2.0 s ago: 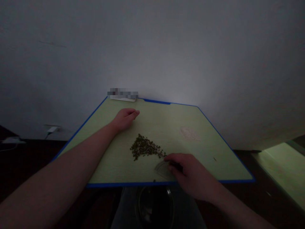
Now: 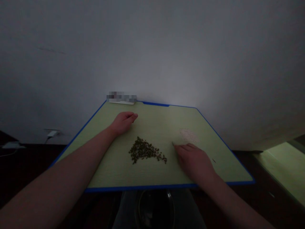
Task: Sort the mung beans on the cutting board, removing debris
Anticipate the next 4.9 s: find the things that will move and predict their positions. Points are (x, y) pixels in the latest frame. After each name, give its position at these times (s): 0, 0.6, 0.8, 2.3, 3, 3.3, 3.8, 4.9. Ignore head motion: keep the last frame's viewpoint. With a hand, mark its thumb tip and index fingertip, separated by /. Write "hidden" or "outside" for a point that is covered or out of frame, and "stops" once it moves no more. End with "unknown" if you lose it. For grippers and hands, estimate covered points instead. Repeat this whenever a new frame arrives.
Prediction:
clear plastic protractor scraper: (174, 146) (172, 164) (172, 167) (171, 154) (171, 168) (171, 166) (167, 168) (168, 166)
right hand: (182, 154)/(174, 147) (186, 173)/(173, 166) (187, 178)/(174, 170) (181, 162)/(171, 158) (182, 178)/(171, 172) (182, 176)/(171, 171) (176, 180)/(166, 174) (179, 175)/(168, 170)

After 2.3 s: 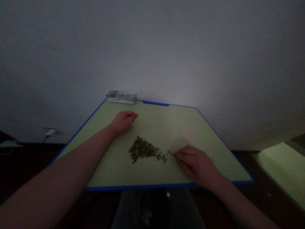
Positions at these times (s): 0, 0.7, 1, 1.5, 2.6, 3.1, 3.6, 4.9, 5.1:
clear plastic protractor scraper: (172, 154) (171, 167) (172, 165) (167, 168) (168, 166) (172, 157) (165, 168) (173, 156) (173, 153)
right hand: (181, 161)/(171, 157) (183, 177)/(172, 172) (183, 176)/(171, 171) (176, 180)/(166, 173) (179, 175)/(168, 169) (181, 166)/(172, 160) (177, 180)/(166, 172) (182, 164)/(173, 157) (183, 162)/(174, 156)

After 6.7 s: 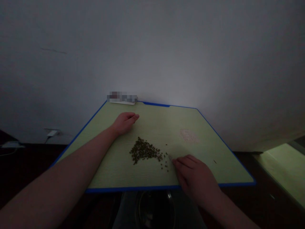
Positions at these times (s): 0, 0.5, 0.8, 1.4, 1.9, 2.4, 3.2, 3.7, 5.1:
clear plastic protractor scraper: (171, 159) (172, 158) (170, 156) (176, 150) (175, 140) (169, 160) (168, 170) (171, 155) (174, 141)
right hand: (179, 170)/(171, 162) (180, 170)/(172, 162) (177, 165)/(170, 159) (183, 160)/(176, 152) (180, 147)/(173, 144) (182, 165)/(169, 161) (183, 179)/(168, 172) (182, 164)/(171, 156) (180, 148)/(172, 142)

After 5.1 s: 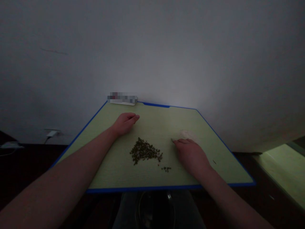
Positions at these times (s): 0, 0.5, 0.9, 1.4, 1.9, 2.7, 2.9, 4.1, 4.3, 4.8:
clear plastic protractor scraper: (173, 141) (173, 154) (165, 156) (170, 167) (169, 161) (167, 167) (168, 163) (166, 161) (173, 156) (167, 156)
right hand: (180, 148)/(172, 142) (183, 165)/(172, 156) (176, 160)/(164, 157) (184, 174)/(169, 168) (182, 170)/(168, 163) (181, 176)/(167, 169) (181, 171)/(168, 164) (178, 170)/(167, 162) (183, 167)/(173, 158) (179, 167)/(168, 158)

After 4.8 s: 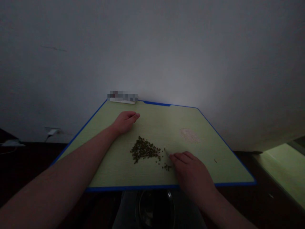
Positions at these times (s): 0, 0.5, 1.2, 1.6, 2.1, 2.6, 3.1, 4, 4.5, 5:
clear plastic protractor scraper: (168, 155) (169, 149) (167, 158) (168, 169) (164, 162) (163, 162) (160, 165) (168, 159) (176, 142) (171, 148)
right hand: (180, 166)/(168, 157) (179, 158)/(169, 150) (178, 162)/(165, 159) (182, 178)/(167, 172) (178, 170)/(164, 165) (176, 170)/(163, 165) (172, 175)/(160, 167) (180, 167)/(168, 159) (183, 150)/(175, 144) (180, 154)/(170, 148)

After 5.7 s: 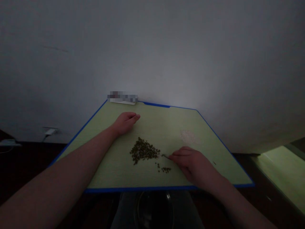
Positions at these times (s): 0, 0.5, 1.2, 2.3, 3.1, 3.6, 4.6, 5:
clear plastic protractor scraper: (166, 156) (166, 158) (162, 161) (164, 158) (164, 155) (163, 156) (167, 144) (174, 143)
right hand: (178, 162)/(166, 159) (178, 165)/(166, 159) (173, 172)/(163, 162) (175, 167)/(164, 159) (175, 166)/(165, 157) (174, 167)/(163, 158) (176, 152)/(167, 146) (181, 150)/(172, 144)

